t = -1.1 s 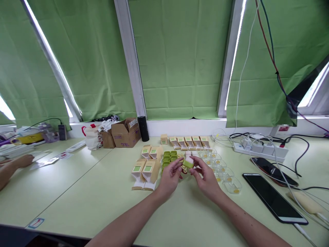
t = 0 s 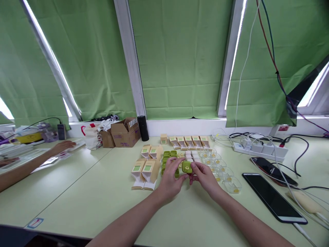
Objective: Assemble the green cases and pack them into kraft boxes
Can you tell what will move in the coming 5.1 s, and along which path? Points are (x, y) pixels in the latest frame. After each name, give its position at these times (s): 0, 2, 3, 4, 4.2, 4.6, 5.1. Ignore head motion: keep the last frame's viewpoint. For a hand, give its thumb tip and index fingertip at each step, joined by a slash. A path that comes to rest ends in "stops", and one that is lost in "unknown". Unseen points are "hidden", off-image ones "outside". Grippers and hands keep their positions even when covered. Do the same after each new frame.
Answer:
green case lid: (187, 167) hidden (172, 155) (177, 159) (178, 160) (178, 162) (179, 163)
white case insert: hidden hidden (175, 159) (179, 164) (180, 165) hidden hidden
clear plastic case cover with yellow sticker: (233, 185) (187, 160) (186, 166) (182, 168) stops
right hand: (191, 163)/(188, 170) (189, 159)/(188, 157) (189, 164)/(186, 159) (187, 169)/(184, 160) (187, 169)/(185, 160) (186, 169)/(184, 160) (183, 173)/(184, 160)

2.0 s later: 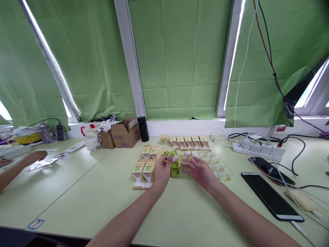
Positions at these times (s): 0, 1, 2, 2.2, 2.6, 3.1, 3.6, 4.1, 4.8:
green case lid: hidden (172, 156) (177, 159) (178, 160) (179, 162) (180, 163) (180, 163) (182, 164) (185, 162)
white case insert: hidden (175, 159) (180, 164) (180, 165) hidden hidden hidden hidden hidden
clear plastic case cover with yellow sticker: (187, 161) (186, 166) (183, 168) (183, 168) (182, 168) (181, 169) (182, 169) (183, 169) (185, 165)
right hand: (190, 159)/(189, 158) (189, 164)/(186, 159) (187, 169)/(185, 160) (187, 168)/(185, 160) (186, 169)/(185, 160) (184, 173)/(184, 160) (184, 172)/(185, 160) (185, 170)/(185, 158) (188, 166)/(187, 158)

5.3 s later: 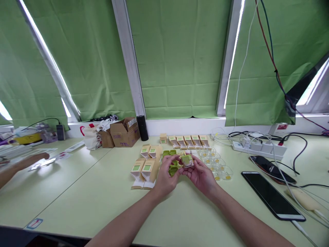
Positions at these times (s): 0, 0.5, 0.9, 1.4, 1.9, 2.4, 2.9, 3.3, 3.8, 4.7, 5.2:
green case lid: (186, 159) (187, 158) (186, 160) (183, 163) (181, 167) (187, 176) stops
clear plastic case cover with yellow sticker: (188, 162) (189, 160) (188, 161) (185, 164) (185, 168) (187, 182) stops
small kraft box with green label: (173, 141) (173, 141) (173, 141) (173, 141) (173, 141) (173, 141) (173, 141) (173, 141) (173, 141) (170, 138) (183, 134)
left hand: (182, 169)/(180, 157) (182, 168)/(181, 159) (181, 167)/(179, 157) (184, 171)/(179, 155) (185, 174)/(183, 162) (189, 185)/(190, 173) (189, 187)/(189, 175) (183, 167)/(183, 162) (177, 151)/(177, 152) (172, 142)/(173, 137) (171, 163)/(176, 150)
right hand: (193, 160)/(188, 156) (194, 159)/(190, 157) (193, 161)/(191, 154) (186, 170)/(192, 154) (196, 160)/(196, 153) (197, 158)/(197, 153) (196, 158)/(196, 154) (197, 158)/(196, 154) (197, 158)/(196, 154) (196, 158)/(195, 155) (193, 155)/(192, 152)

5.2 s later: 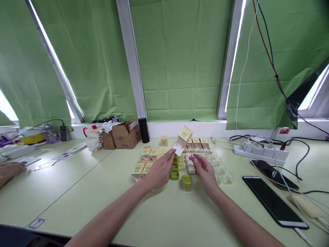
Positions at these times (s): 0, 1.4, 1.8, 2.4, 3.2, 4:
small kraft box with green label: (184, 137) (181, 163) (178, 160) (178, 163) hidden (182, 158)
left hand: (172, 165)/(178, 153) (179, 167)/(179, 156) (178, 164)/(174, 152) (179, 168)/(175, 160) unknown
right hand: (194, 158)/(193, 155) (192, 169)/(192, 153) (192, 169)/(192, 156) (192, 168)/(192, 157) (190, 170)/(189, 157) (192, 166)/(186, 159)

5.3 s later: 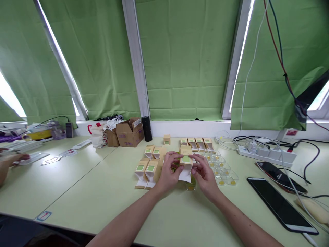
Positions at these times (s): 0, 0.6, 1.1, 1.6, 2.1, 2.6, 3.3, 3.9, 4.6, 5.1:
left hand: (184, 165)/(184, 158) (185, 166)/(185, 159) (186, 173)/(187, 155) (189, 176)/(185, 155) (185, 169)/(182, 155) stops

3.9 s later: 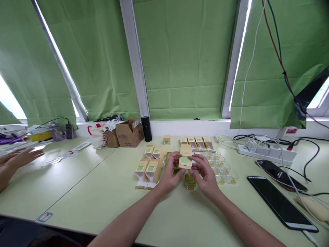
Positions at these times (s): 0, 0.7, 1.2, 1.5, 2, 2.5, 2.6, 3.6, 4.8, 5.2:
green case lid: (190, 179) (190, 179) (190, 179) (190, 179) (190, 179) (190, 179) (190, 179) (194, 171) (203, 156) (204, 155)
clear plastic case cover with yellow sticker: (190, 186) (190, 186) (190, 186) (190, 186) (190, 186) (190, 186) (190, 186) (195, 175) (200, 160) (201, 159)
small kraft box with green label: (186, 158) (186, 158) (186, 158) (186, 158) (188, 148) (181, 152) (180, 152) (180, 175) (187, 183) (186, 184)
left hand: (186, 169)/(181, 157) (186, 167)/(181, 157) (185, 167)/(181, 158) (185, 166)/(181, 158) (185, 167)/(181, 154) (181, 161)/(178, 156) (182, 161)/(177, 158) (176, 181)/(177, 169) (183, 175)/(186, 176) (180, 173)/(183, 165)
right hand: (191, 169)/(189, 158) (191, 168)/(189, 159) (191, 168)/(189, 160) (191, 167)/(188, 160) (189, 169)/(186, 159) (190, 175)/(185, 162) (191, 175)/(184, 163) (196, 176)/(193, 170) (202, 159)/(202, 151) (204, 159)/(204, 150)

